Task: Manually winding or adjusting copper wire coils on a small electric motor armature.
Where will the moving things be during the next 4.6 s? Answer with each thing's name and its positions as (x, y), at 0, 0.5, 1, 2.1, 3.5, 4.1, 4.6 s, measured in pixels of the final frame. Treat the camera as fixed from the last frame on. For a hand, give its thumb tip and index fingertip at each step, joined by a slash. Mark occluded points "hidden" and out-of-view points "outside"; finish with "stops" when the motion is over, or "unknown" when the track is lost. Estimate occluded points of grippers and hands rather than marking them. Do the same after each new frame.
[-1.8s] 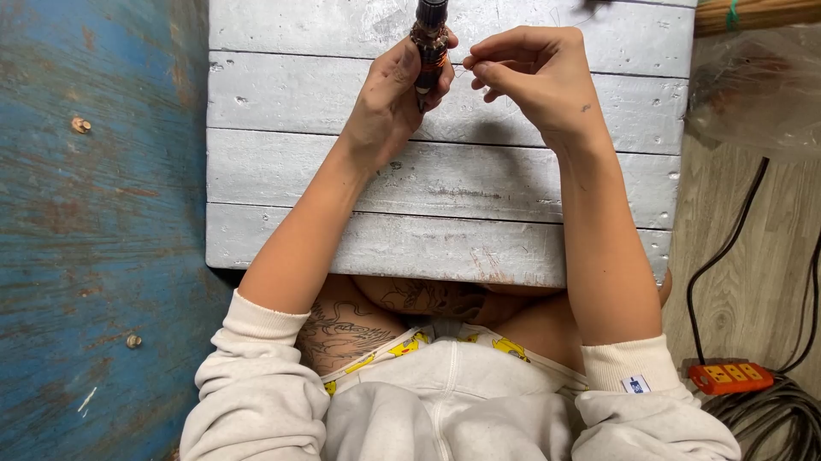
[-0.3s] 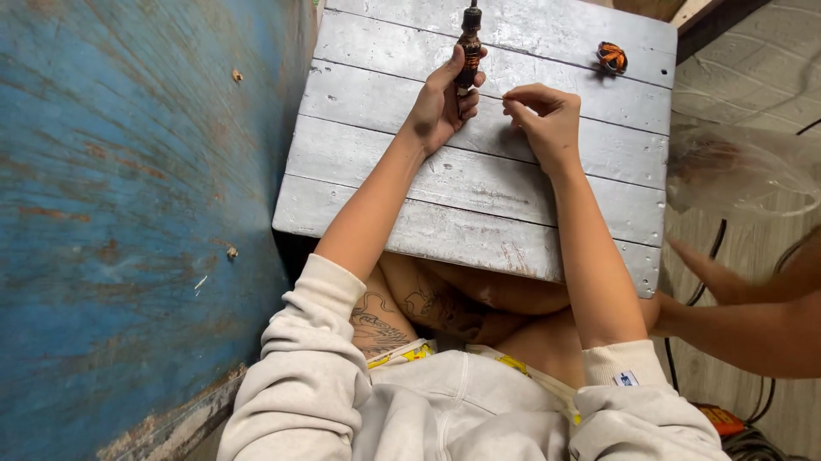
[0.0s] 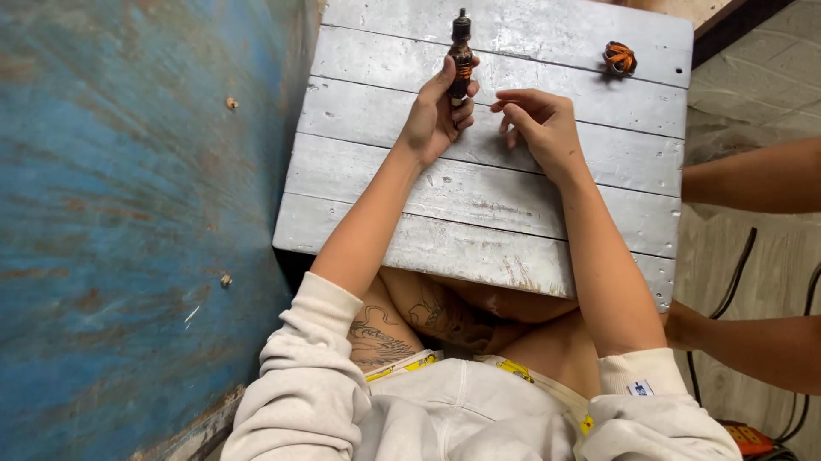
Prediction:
small motor armature with copper windings: (459, 64) (452, 68) (423, 67) (447, 74) (437, 77) (471, 107) (509, 156)
left hand: (445, 59)/(479, 60) (439, 65)/(473, 63) (400, 61)/(440, 61) (446, 90)/(462, 72) (453, 92)/(438, 48) (464, 121)/(467, 97) (492, 144)/(504, 134)
right hand: (505, 109)/(497, 95) (493, 113)/(492, 108) (479, 120)/(485, 125) (486, 107)/(478, 92) (469, 147)/(467, 150) (495, 139)/(480, 136) (549, 78)/(548, 75)

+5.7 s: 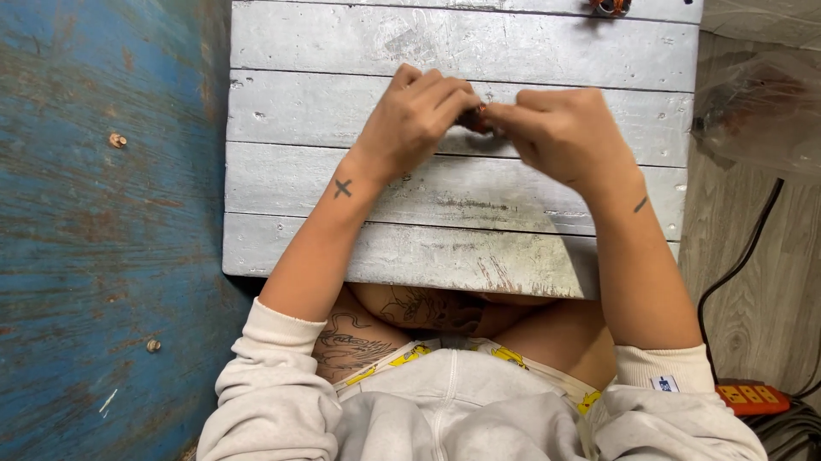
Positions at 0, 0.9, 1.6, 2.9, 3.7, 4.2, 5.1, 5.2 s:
small motor armature with copper windings: (473, 119) (469, 75) (505, 134) (500, 136) (432, 45) (404, 25) (526, 138) (514, 129)
round bundle of copper wire coils: (609, 5) (609, 5) (609, 5) (609, 5) (609, 5) (595, 35) (599, 30) (599, 30)
left hand: (472, 101)/(480, 94) (449, 82)/(450, 57) (494, 113)/(504, 120) (488, 114)/(492, 121) (449, 75)/(432, 27) (419, 51)/(404, 7) (503, 113)/(526, 97) (499, 112)/(509, 88)
right hand: (508, 116)/(486, 111) (474, 142)/(466, 151) (520, 93)/(510, 96) (520, 91)/(513, 92) (476, 107)/(478, 124) (463, 116)/(466, 138) (517, 107)/(512, 114) (506, 107)/(496, 119)

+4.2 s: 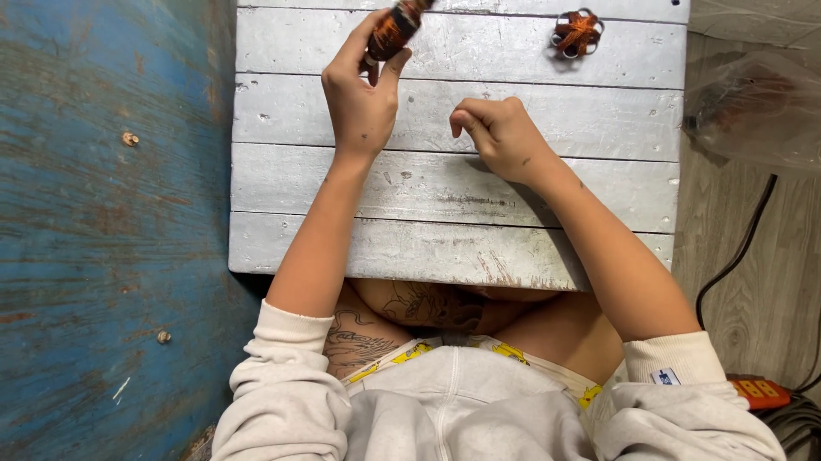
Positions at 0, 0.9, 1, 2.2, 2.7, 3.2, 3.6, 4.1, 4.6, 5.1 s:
small motor armature with copper windings: (394, 28) (516, 135) (503, 128) (469, 95) (496, 133) (447, 64) (427, 50) (471, 113) (477, 113) (441, 77)
left hand: (409, 54)/(393, 11) (493, 112)/(514, 95) (489, 111)/(496, 87) (457, 95)/(451, 86) (468, 115)/(477, 118) (442, 76)/(425, 59) (419, 75)/(402, 53) (452, 109)/(459, 105) (463, 97)/(458, 108) (423, 68)/(428, 66)
right hand: (454, 116)/(457, 138) (507, 106)/(502, 113) (496, 106)/(487, 118) (501, 88)/(490, 87) (498, 107)/(492, 124) (481, 121)/(471, 135) (451, 139)/(471, 149) (482, 131)/(486, 138) (481, 131)/(469, 111) (460, 128)/(457, 130)

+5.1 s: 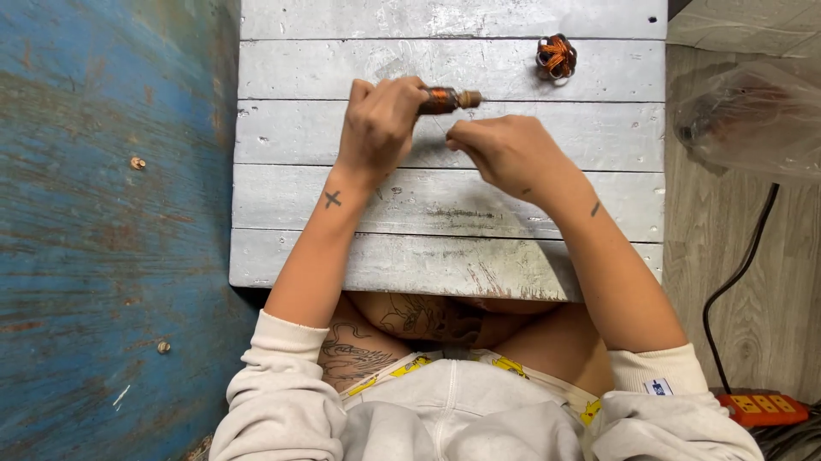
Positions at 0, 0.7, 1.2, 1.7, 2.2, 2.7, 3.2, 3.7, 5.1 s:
small motor armature with copper windings: (439, 100) (479, 143) (393, 59) (397, 68) (469, 129) (496, 156) (367, 56) (308, 46) (504, 168)
left hand: (422, 92)/(426, 90) (464, 145)/(461, 138) (407, 78)/(372, 65) (401, 88)/(380, 69) (443, 126)/(455, 113) (478, 137)/(478, 144) (389, 66)/(360, 35) (330, 49)/(306, 30) (500, 159)/(496, 147)
right hand: (458, 146)/(455, 148) (488, 129)/(481, 138) (444, 144)/(429, 146) (436, 166)/(425, 182) (505, 115)/(498, 124) (487, 117)/(481, 131) (454, 138)/(446, 144) (425, 171)/(428, 186) (577, 44)/(573, 45)

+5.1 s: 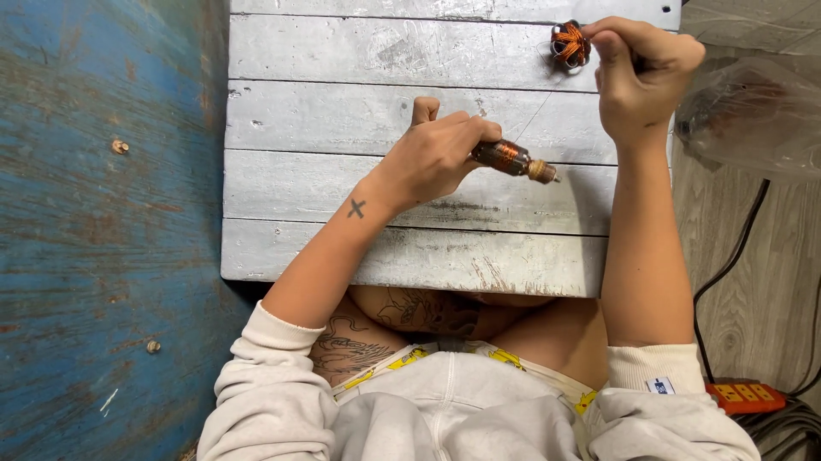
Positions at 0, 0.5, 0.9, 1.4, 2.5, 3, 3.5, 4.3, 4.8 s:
small motor armature with copper windings: (507, 158) (394, 38) (397, 48) (475, 117) (483, 139) (498, 130) (415, 58) (384, 35) (468, 97)
left hand: (502, 148)/(499, 135) (412, 64)/(393, 14) (393, 68)/(380, 15) (457, 116)/(466, 91) (451, 126)/(475, 106) (477, 125)/(503, 86) (423, 76)/(419, 35) (374, 60)/(370, 20) (450, 90)/(457, 70)
right hand: (591, 28)/(585, 29) (458, 122)/(437, 113) (436, 152)/(431, 131) (517, 90)/(508, 91) (501, 121)/(487, 112) (500, 110)/(490, 112) (471, 111)/(463, 134) (431, 170)/(461, 169) (516, 105)/(513, 105)

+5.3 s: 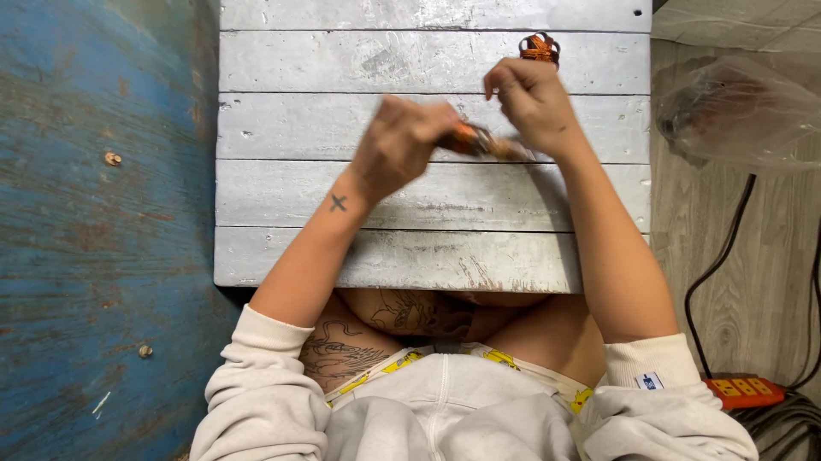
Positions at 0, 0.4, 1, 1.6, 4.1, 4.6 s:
small motor armature with copper windings: (470, 140) (394, 60) (484, 158) (435, 105) (381, 54) (367, 39)
round bundle of copper wire coils: (539, 50) (539, 50) (539, 50) (539, 50) (539, 50) (509, 113)
left hand: (462, 128)/(460, 114) (381, 78)/(375, 46) (466, 145)/(477, 134) (410, 115)/(422, 88) (390, 70)/(385, 43) (372, 54)/(371, 35)
right hand: (491, 72)/(487, 100) (428, 139)/(435, 147) (494, 117)/(480, 128) (451, 139)/(451, 139) unknown

